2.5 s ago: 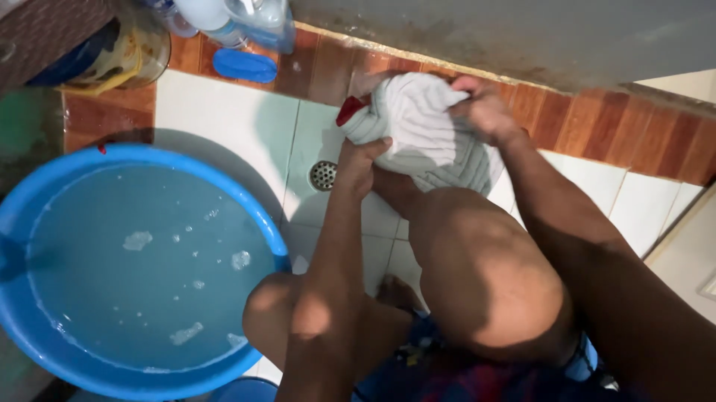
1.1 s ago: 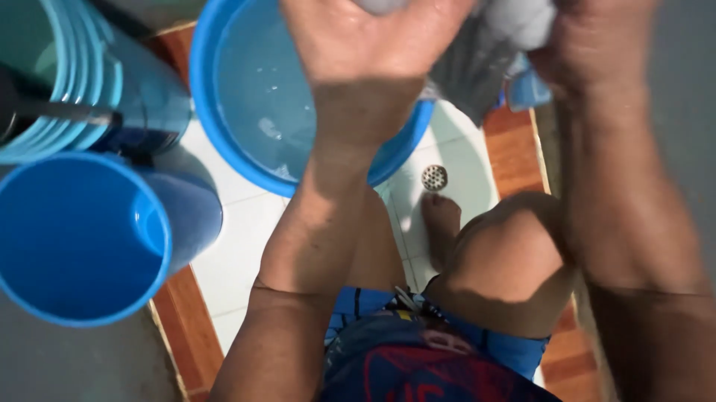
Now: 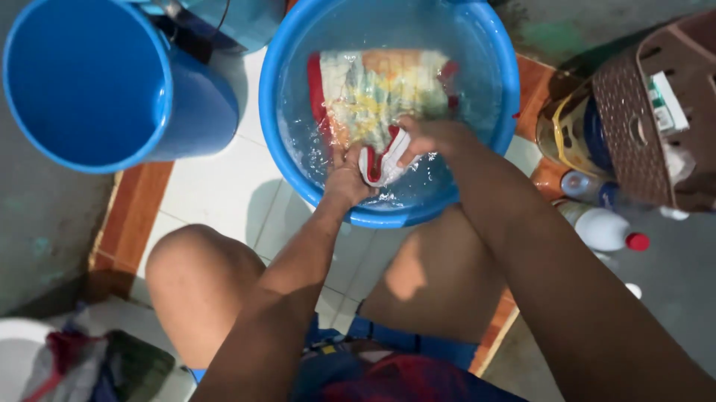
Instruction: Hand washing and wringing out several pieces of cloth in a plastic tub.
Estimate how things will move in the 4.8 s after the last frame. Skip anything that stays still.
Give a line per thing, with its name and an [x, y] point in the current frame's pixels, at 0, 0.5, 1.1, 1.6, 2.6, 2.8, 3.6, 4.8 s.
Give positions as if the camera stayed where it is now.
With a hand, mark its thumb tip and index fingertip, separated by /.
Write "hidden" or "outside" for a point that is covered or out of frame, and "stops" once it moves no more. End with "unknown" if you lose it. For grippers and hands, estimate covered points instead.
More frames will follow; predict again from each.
white quilted mat with red trim: [380, 106] [372, 111] [369, 118] [357, 109] [367, 125] [367, 128] [387, 137] [394, 145]
left hand: [378, 197]/[360, 143] [345, 128]/[322, 117] [354, 127]/[362, 126] [333, 106]/[332, 114] [333, 111]/[341, 103] [319, 102]/[326, 94] [343, 132]/[353, 127] [334, 113]/[351, 119]
right hand: [408, 166]/[399, 122] [383, 103]/[384, 83] [360, 115]/[364, 107] [357, 94]/[370, 80] [393, 74]/[408, 54] [392, 81]/[401, 56] [341, 124]/[349, 115] [346, 122]/[354, 115]

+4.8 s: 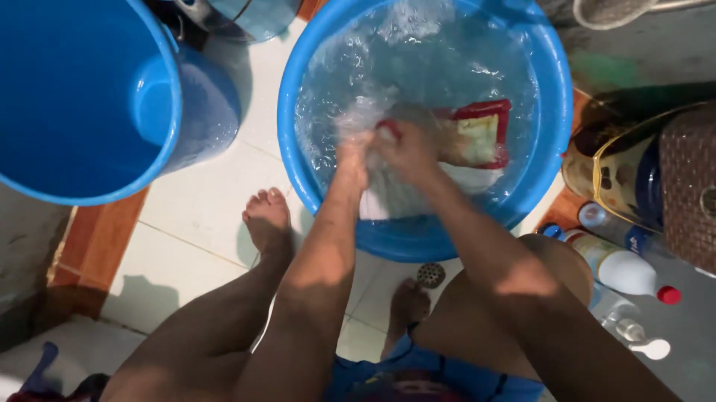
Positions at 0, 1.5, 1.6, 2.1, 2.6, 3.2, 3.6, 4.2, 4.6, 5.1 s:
white quilted mat with red trim: [423, 156] [431, 164] [427, 162] [413, 170] [422, 162] [411, 144] [435, 147] [404, 111] [399, 126] [394, 124]
left hand: [356, 114]/[371, 120] [379, 115]/[386, 125] [376, 111]/[391, 119] [378, 141]/[366, 137] [366, 126]/[375, 130] [381, 127]/[349, 121] [370, 125]/[376, 118] [352, 111]/[362, 102] [377, 148]/[383, 152] [376, 128]/[385, 131]
right hand: [375, 129]/[382, 120] [376, 118]/[385, 125] [390, 102]/[398, 109] [417, 111]/[415, 113] [375, 115]/[380, 121] [420, 109]/[442, 90] [370, 143]/[380, 117] [468, 76]/[525, 50] [428, 115]/[443, 97] [390, 139]/[402, 118]

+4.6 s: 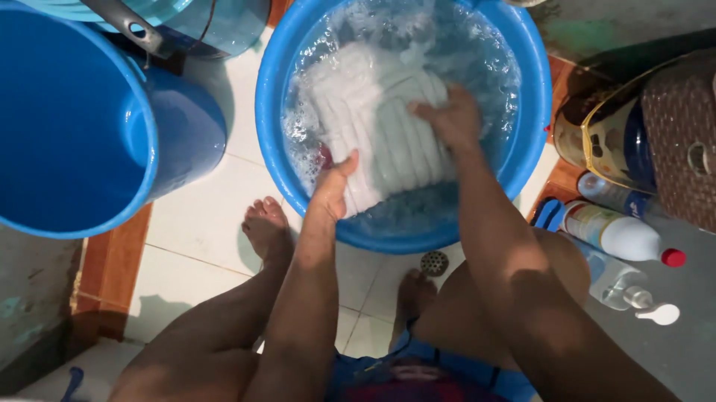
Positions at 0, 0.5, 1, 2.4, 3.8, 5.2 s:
white quilted mat with red trim: [378, 125] [375, 124] [375, 116] [363, 94] [352, 90] [335, 92]
left hand: [359, 150]/[367, 152] [358, 130]/[369, 131] [363, 144]/[341, 141] [361, 145]/[368, 143] [368, 133]/[377, 139] [353, 132]/[363, 136]
right hand: [405, 111]/[419, 91] [370, 140]/[380, 117] [413, 124]/[429, 108] [356, 147]/[371, 133] [389, 115]/[412, 94] [350, 131]/[379, 113]

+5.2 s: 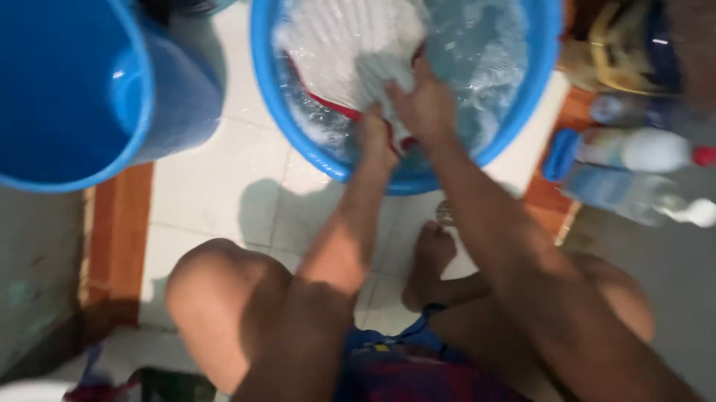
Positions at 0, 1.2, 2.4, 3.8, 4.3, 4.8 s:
white quilted mat with red trim: [356, 56] [419, 42] [402, 32] [426, 58] [418, 83] [418, 86]
left hand: [374, 99]/[385, 102] [411, 107]/[397, 116] [403, 105]/[397, 101] [386, 62]/[403, 68] [398, 73]/[391, 50] [364, 39]/[397, 41]
right hand: [380, 92]/[408, 70] [450, 106]/[465, 72] [443, 94]/[453, 64] [440, 57]/[449, 51] [454, 92]/[456, 81] [449, 33]/[445, 35]

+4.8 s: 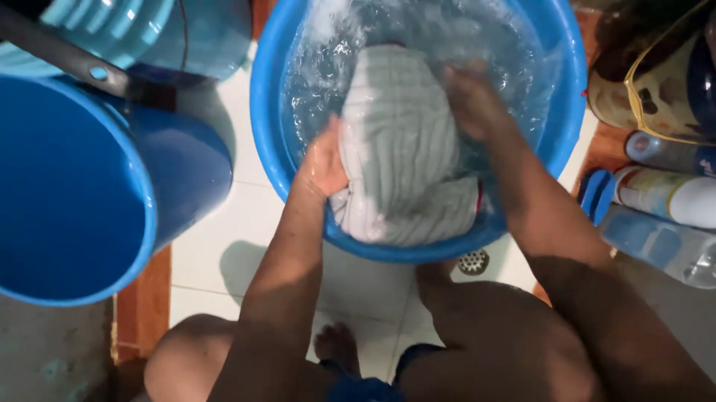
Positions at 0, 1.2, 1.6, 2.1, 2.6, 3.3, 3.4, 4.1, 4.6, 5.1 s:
white quilted mat with red trim: [401, 151] [416, 158] [409, 170] [408, 142] [422, 169] [407, 143] [412, 159] [494, 174] [522, 122] [491, 148]
left hand: [337, 112]/[376, 105] [368, 125]/[355, 108] [361, 104]/[376, 116] [353, 114]/[315, 103] [350, 123]/[356, 105] [351, 117]/[326, 122] [350, 122]/[352, 118] [490, 194]/[511, 53] [457, 165]/[454, 106] [479, 179]/[465, 79]
right hand: [435, 87]/[433, 84] [436, 104]/[437, 85] [365, 111]/[379, 93] [431, 67]/[434, 53] [352, 131]/[363, 117] [405, 87]/[422, 78] [391, 108]/[394, 100] [575, 46]/outside [653, 87]/[660, 32] [543, 151]/[565, 115]

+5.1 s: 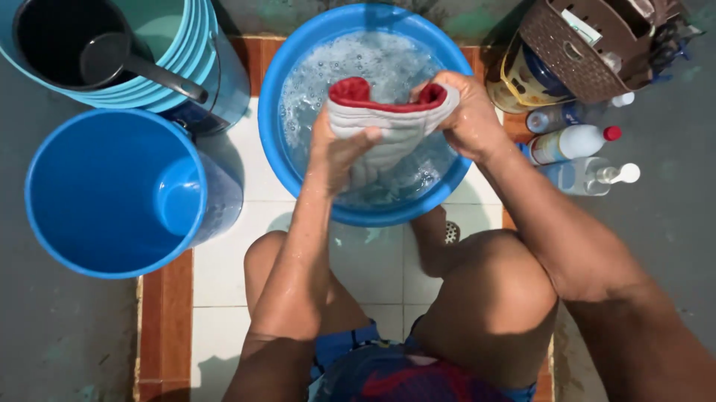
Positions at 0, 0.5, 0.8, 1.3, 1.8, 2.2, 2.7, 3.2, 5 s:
white quilted mat with red trim: [392, 125] [428, 134] [405, 117] [436, 109] [407, 126] [419, 131] [421, 99] [424, 130] [448, 161]
left hand: [382, 133]/[367, 91] [444, 157]/[413, 86] [408, 107]/[381, 86] [450, 134]/[447, 79] [434, 117]/[413, 96] [439, 120]/[461, 85] [422, 57]/[421, 38] [431, 119]/[460, 41] [507, 42]/[476, 46]
right hand: [424, 125]/[426, 100] [433, 90]/[430, 80] [460, 143]/[445, 74] [416, 153]/[413, 114] [420, 178]/[410, 98] [408, 185]/[400, 114] [392, 157]/[395, 114] [413, 184]/[406, 113] [415, 129]/[447, 77]

